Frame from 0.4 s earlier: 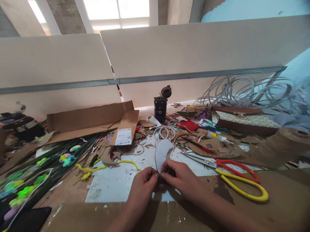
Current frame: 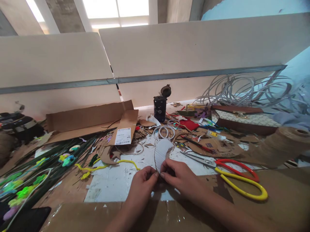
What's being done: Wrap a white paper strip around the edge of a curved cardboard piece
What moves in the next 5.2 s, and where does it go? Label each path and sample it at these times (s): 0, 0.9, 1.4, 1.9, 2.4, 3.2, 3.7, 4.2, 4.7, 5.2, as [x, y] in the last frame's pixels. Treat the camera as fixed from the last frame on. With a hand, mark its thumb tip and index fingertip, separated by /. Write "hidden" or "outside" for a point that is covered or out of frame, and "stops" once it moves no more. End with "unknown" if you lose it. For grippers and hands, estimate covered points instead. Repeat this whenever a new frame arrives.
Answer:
white crescent-shaped cardboard piece with edge strip: [161, 156] [161, 156] [161, 156] [161, 155] [161, 155] [161, 156] [161, 156] [161, 156] [160, 156] [151, 152]
left hand: [161, 174]/[160, 180] [160, 174]/[159, 180] [161, 174]/[159, 180] [160, 175]/[159, 179] [161, 174]/[160, 179] [162, 175]/[161, 180] [160, 175]/[160, 179] [161, 176]/[161, 180] [160, 172]/[159, 178] [153, 165]/[151, 170]
right hand: [163, 175]/[162, 176] [163, 175]/[162, 176] [163, 175]/[162, 176] [164, 176]/[162, 176] [162, 174]/[162, 175] [163, 173]/[163, 175] [163, 173]/[162, 175] [164, 173]/[162, 174] [165, 174]/[163, 175] [169, 169]/[169, 170]

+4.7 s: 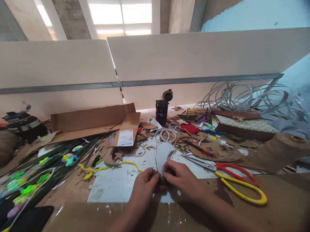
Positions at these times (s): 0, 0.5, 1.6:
white crescent-shaped cardboard piece with edge strip: [162, 158] [154, 154] [153, 151]
left hand: [162, 174]/[161, 179] [155, 167]/[153, 171] [153, 165]/[153, 170]
right hand: [167, 176]/[165, 177] [171, 171]/[170, 172] [168, 171]/[162, 168]

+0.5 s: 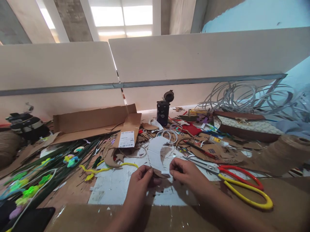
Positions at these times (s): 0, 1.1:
right hand: [173, 173]/[172, 175] [170, 173]/[164, 169]

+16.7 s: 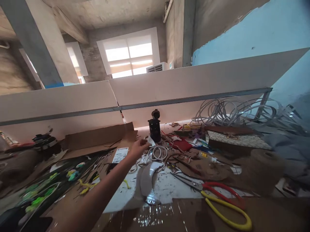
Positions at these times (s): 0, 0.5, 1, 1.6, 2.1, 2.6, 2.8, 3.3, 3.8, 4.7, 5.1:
white crescent-shaped cardboard piece with edge strip: [147, 180] [147, 180] [152, 178] [146, 166] [146, 170] [146, 171] [148, 173] [151, 176] stops
left hand: [150, 143]/[149, 142] [138, 183]/[138, 190] [142, 174]/[143, 174] [140, 177]/[143, 179] [146, 194]/[147, 190] [147, 195]/[146, 194] [149, 198]/[148, 196] [149, 199]/[149, 198] [149, 199]/[149, 198] [148, 196]/[148, 197] [146, 194]/[148, 199]

